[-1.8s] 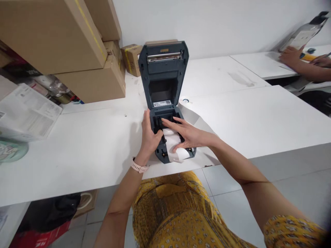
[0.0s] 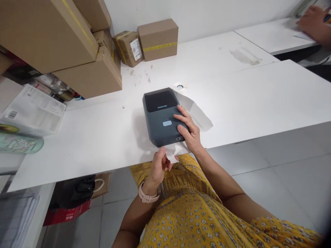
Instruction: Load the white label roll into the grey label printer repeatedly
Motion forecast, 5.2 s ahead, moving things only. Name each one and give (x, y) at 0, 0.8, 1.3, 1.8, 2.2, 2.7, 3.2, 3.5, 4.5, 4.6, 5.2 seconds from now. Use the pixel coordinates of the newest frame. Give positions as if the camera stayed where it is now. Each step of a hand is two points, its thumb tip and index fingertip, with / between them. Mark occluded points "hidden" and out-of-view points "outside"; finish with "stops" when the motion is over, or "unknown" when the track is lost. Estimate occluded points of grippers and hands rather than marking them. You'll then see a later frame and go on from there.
grey label printer: (164, 117) (163, 116) (163, 116) (165, 111) (160, 103) (161, 102) stops
small white paper roll: (163, 117) (163, 117) (163, 117) (163, 117) (163, 117) (163, 117) (160, 111) (157, 111) (266, 84) (226, 94) (191, 102)
left hand: (165, 146)/(172, 159) (176, 147)/(176, 155) (165, 150)/(172, 156) (146, 144)/(142, 125) (156, 115)/(143, 100) stops
right hand: (178, 126)/(172, 115) (176, 126)/(167, 123) (172, 137)/(166, 126) (186, 134)/(185, 111) (174, 89)/(172, 63) (161, 89)/(156, 82) (158, 104)/(157, 107) (161, 98)/(167, 105) (258, 92)/(251, 71) (226, 102)/(222, 92) (190, 107)/(185, 102)

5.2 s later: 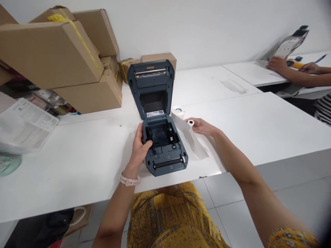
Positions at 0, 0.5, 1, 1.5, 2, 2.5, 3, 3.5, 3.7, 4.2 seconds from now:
grey label printer: (158, 121) (159, 121) (160, 121) (160, 120) (160, 121) (157, 124) (159, 128) (164, 143) (163, 141) (163, 140)
large white label roll: (178, 114) (178, 113) (186, 106) (159, 135) (156, 136) (158, 141) stops
left hand: (154, 138)/(142, 122) (154, 139)/(140, 120) (153, 141)/(140, 121) (152, 142)/(143, 122) (150, 142)/(144, 123) (146, 138)/(143, 127) (183, 169)/(178, 144) (191, 237)/(203, 213) (156, 183)/(140, 159) (160, 160)/(142, 142)
right hand: (189, 130)/(184, 124) (184, 120)/(179, 106) (183, 108)/(174, 104) (156, 147)/(151, 132) (156, 152)/(150, 142) (176, 63)/(159, 56) (183, 97)/(165, 79) (186, 147)/(171, 147) (181, 150)/(175, 141) (168, 159)/(177, 133)

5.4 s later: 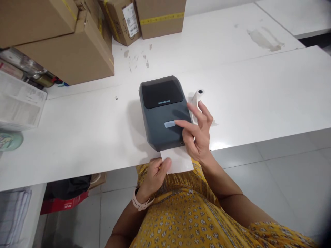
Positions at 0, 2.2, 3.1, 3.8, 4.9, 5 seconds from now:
grey label printer: (165, 114) (164, 109) (160, 90) (162, 89) (159, 92) (159, 90)
large white label roll: (159, 113) (159, 113) (159, 113) (177, 94) (184, 80) (184, 80)
left hand: (168, 158)/(163, 173) (121, 121)/(122, 99) (153, 114)/(140, 93) (154, 113)/(128, 93) (153, 114)/(131, 91) (154, 114)/(131, 91)
right hand: (182, 131)/(174, 120) (211, 125)/(205, 84) (155, 55)/(150, 28) (188, 115)/(157, 78) (202, 95)/(194, 86) (205, 90)/(198, 90)

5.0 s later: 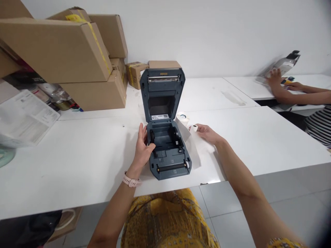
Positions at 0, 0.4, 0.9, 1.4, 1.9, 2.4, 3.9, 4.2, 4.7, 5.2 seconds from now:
grey label printer: (164, 125) (164, 125) (166, 123) (165, 123) (165, 123) (164, 123) hidden (170, 150) (170, 148) (172, 151)
small white paper roll: (194, 129) (176, 137) (170, 141) (165, 144) (166, 146) hidden (168, 148) hidden hidden hidden
left hand: (158, 143)/(141, 122) (158, 142)/(142, 122) (157, 144)/(144, 124) (158, 143)/(146, 125) (159, 143)/(146, 124) (159, 142)/(146, 124) (190, 214)/(196, 199) (166, 217)/(174, 199) (160, 157)/(148, 140) (153, 177)/(150, 169)
right hand: (199, 128)/(193, 127) (182, 141)/(171, 133) unknown

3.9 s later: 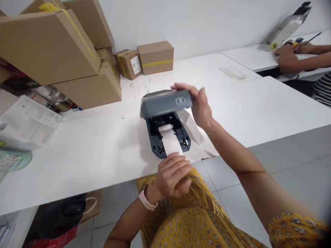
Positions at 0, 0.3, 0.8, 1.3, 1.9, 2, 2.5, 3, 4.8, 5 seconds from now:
grey label printer: hidden (167, 129) (168, 129) (169, 130) (167, 127) (167, 126) (165, 125) (169, 125) (160, 108) (160, 108)
left hand: (190, 179)/(195, 168) (168, 184)/(173, 168) (159, 138)/(146, 126) (155, 157)/(153, 151) (182, 154)/(189, 168) (182, 154)/(191, 168) (182, 153)/(192, 169) (137, 162)/(153, 164) (155, 127)/(139, 111) (155, 128)/(139, 111)

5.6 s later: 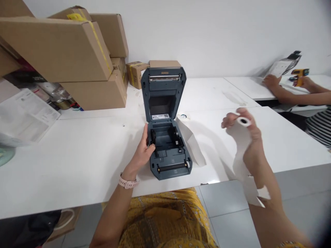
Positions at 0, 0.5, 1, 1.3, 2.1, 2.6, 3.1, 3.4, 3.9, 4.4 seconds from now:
grey label printer: (165, 123) (164, 124) (165, 125) (166, 126) (165, 125) (165, 124) (165, 124) (165, 124) (170, 129) (169, 144)
small white paper roll: (241, 125) (195, 129) stops
large white label roll: (183, 118) (183, 118) (185, 119) (196, 113) (163, 139) (164, 139) (165, 139) (165, 139) (165, 139) hidden
right hand: (244, 125)/(231, 112) (197, 131)/(196, 118) (187, 126)/(183, 111) (195, 110)/(191, 105) (159, 152)/(156, 137) (163, 164)/(153, 142) (179, 198)/(165, 173) (194, 77)/(189, 64) (203, 95)/(182, 91) (189, 161)/(177, 151)

